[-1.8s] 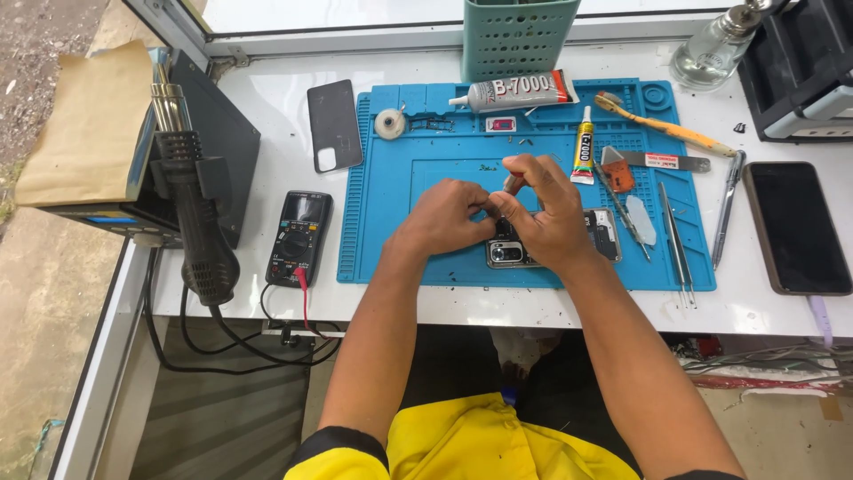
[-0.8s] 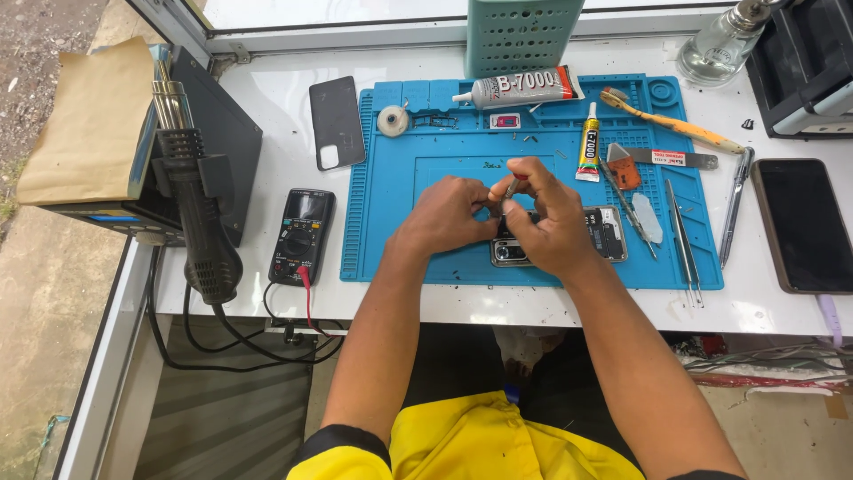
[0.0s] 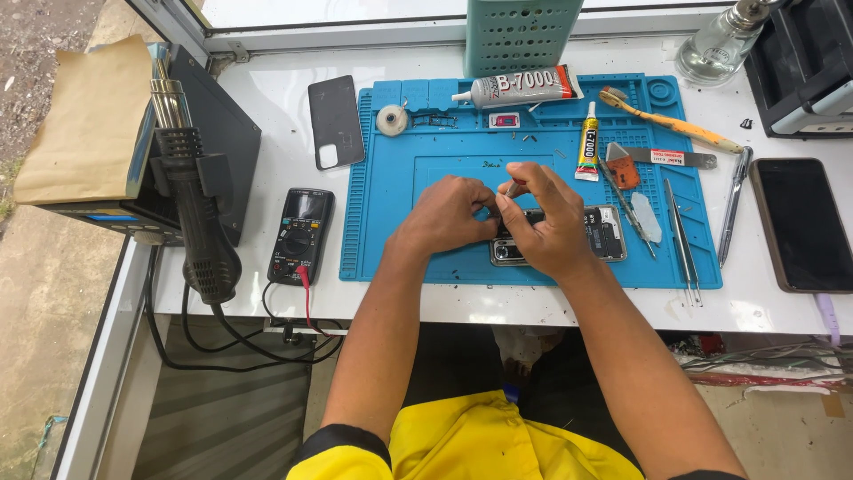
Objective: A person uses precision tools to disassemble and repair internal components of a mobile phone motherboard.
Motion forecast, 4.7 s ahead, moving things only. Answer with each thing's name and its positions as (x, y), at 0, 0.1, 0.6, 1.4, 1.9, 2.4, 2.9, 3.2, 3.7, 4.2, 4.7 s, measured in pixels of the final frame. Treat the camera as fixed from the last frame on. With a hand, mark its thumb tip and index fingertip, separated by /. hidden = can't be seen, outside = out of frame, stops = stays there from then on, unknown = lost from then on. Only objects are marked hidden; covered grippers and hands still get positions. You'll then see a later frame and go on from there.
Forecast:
silver precision screwdriver with red cap: (510, 191) (507, 191) (508, 196) (516, 191) (519, 187) (520, 187) (522, 185) (527, 183) (533, 179) (581, 168) (581, 169)
left hand: (506, 223)/(476, 224) (504, 223)/(475, 223) (507, 225)/(490, 219) (503, 220)/(475, 224) (488, 220)/(495, 217) (483, 219)/(497, 214) (485, 220)/(495, 213) (486, 221)/(496, 214) (493, 218)/(495, 213) (487, 162)/(491, 161) (483, 164)/(491, 160)
right hand: (502, 197)/(508, 164) (496, 202)/(506, 167) (496, 207)/(509, 169) (501, 196)/(518, 161) (511, 194)/(528, 155) (512, 196)/(532, 153) (512, 198)/(537, 149) (516, 196)/(543, 147) (520, 194)/(556, 144) (562, 174)/(631, 135) (567, 173)/(639, 133)

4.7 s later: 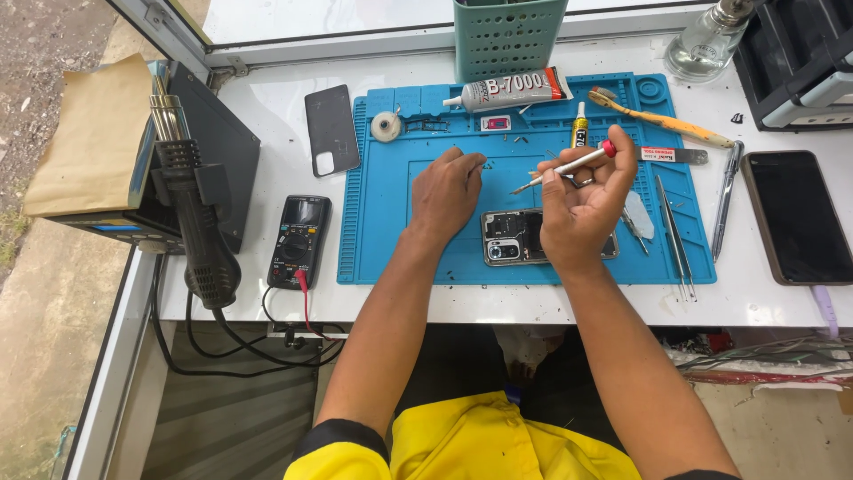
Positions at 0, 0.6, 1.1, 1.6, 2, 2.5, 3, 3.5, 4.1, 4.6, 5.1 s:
silver precision screwdriver with red cap: (566, 168) (576, 166) (575, 168) (559, 213) (552, 221) (561, 227) (564, 233) stops
left hand: (475, 167)/(482, 162) (510, 253)/(503, 239) (502, 272)/(497, 244) (501, 268)/(497, 243) (502, 269)/(497, 242) (502, 270)/(499, 243) (501, 270)/(506, 234) (516, 269)/(526, 230) (516, 262)/(515, 238) (512, 262)/(517, 235) (500, 258)/(507, 220)
right hand: (553, 173)/(620, 131) (561, 168)/(629, 130) (561, 168)/(628, 130) (561, 210)/(564, 174) (556, 211)/(547, 174) (564, 217)/(553, 187) (564, 222)/(548, 192) stops

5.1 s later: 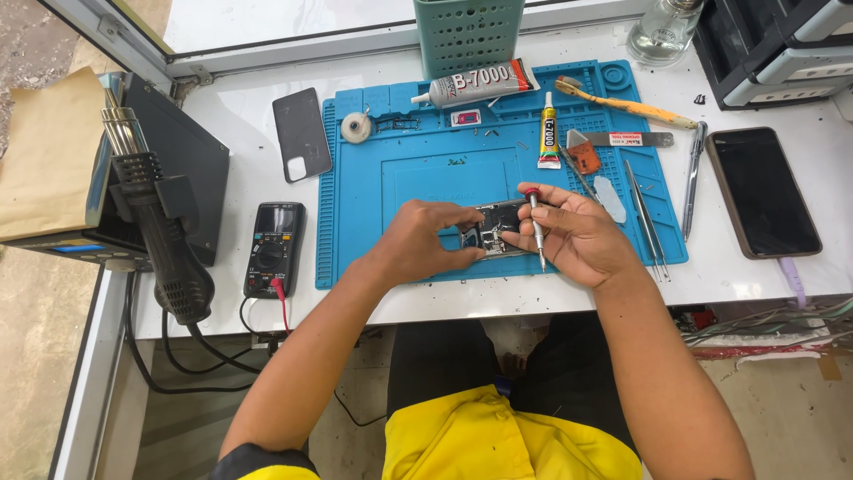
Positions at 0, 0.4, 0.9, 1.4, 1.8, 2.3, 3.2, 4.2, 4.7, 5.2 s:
silver precision screwdriver with red cap: (537, 228) (536, 229) (537, 230) (537, 230) (536, 231) (535, 232) (534, 232) (507, 202) (487, 211) (464, 210)
black and silver camera lens cover: (468, 236) (445, 235) (443, 232) (368, 195) (355, 200) stops
left hand: (474, 252)/(479, 214) (461, 257)/(461, 219) (456, 248)/(456, 212) (393, 192)/(389, 169) (366, 204)/(351, 179) (454, 251)/(459, 241) (463, 250)/(454, 248) (492, 196)/(487, 197) (485, 201)/(482, 192) (452, 190)/(461, 194)
right hand: (536, 214)/(520, 188) (534, 214)/(520, 188) (534, 216)/(519, 190) (534, 216)/(518, 189) (534, 217)/(518, 190) (532, 218)/(518, 190) (532, 219)/(520, 190) (521, 217)/(482, 181) (505, 220)/(466, 202) (484, 219)/(463, 214)

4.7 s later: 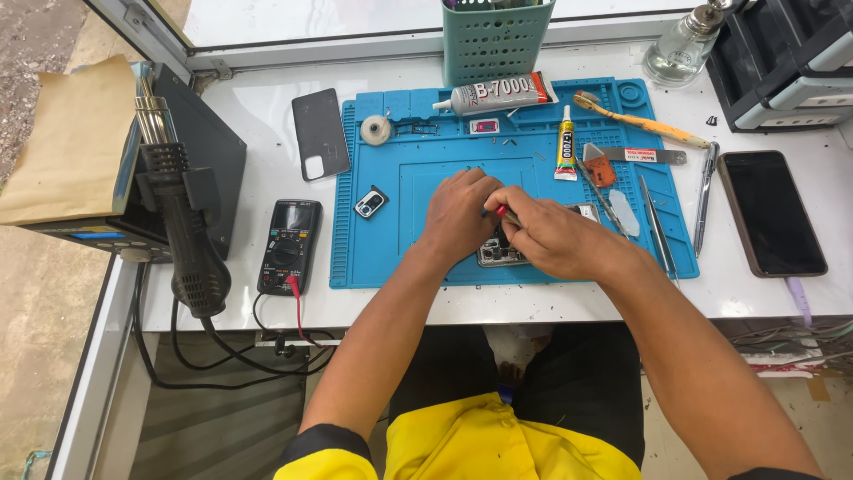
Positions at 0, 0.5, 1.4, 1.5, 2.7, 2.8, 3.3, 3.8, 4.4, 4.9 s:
silver precision screwdriver with red cap: (510, 219) (486, 216) (528, 224) (522, 226) (506, 225) (505, 225) (506, 226) stops
left hand: (501, 209)/(499, 200) (471, 197)/(480, 201) (487, 194)/(478, 197) (489, 193)/(480, 196) (490, 192)/(482, 197) (489, 193)/(482, 195) (492, 192)/(482, 197) (491, 192)/(484, 197) (491, 195)/(485, 200) (488, 207)/(494, 190)
right hand: (528, 228)/(490, 209) (506, 227)/(485, 221) (525, 213)/(537, 192) (521, 214)/(529, 195) (490, 233)/(495, 197) (494, 234)/(494, 198) (490, 235)/(491, 200) (497, 221)/(494, 193) (502, 233)/(498, 197) (510, 227)/(499, 199)

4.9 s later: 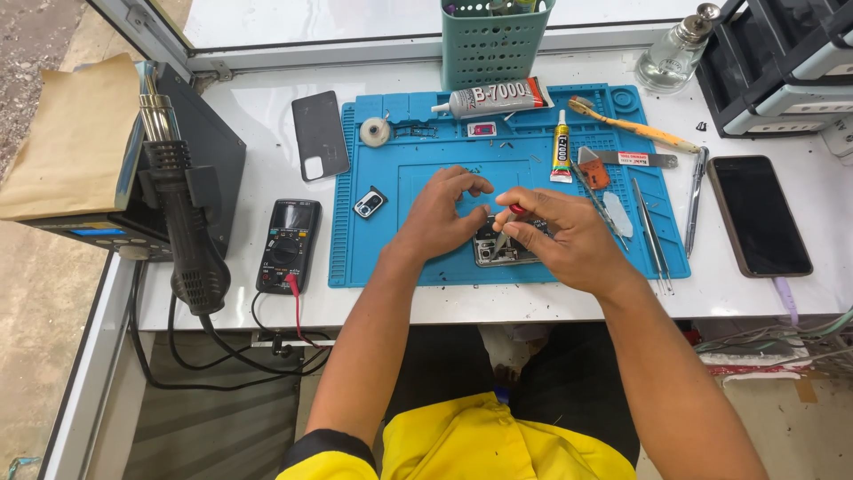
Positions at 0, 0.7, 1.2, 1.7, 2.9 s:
left hand: (484, 208)/(490, 191) (486, 235)/(489, 228) (485, 250)/(490, 241) (481, 258)/(491, 249) (483, 265)/(493, 254)
right hand: (506, 226)/(496, 198) (493, 228)/(487, 199) (504, 234)/(505, 192) (504, 242)/(512, 186) (512, 241)/(526, 185)

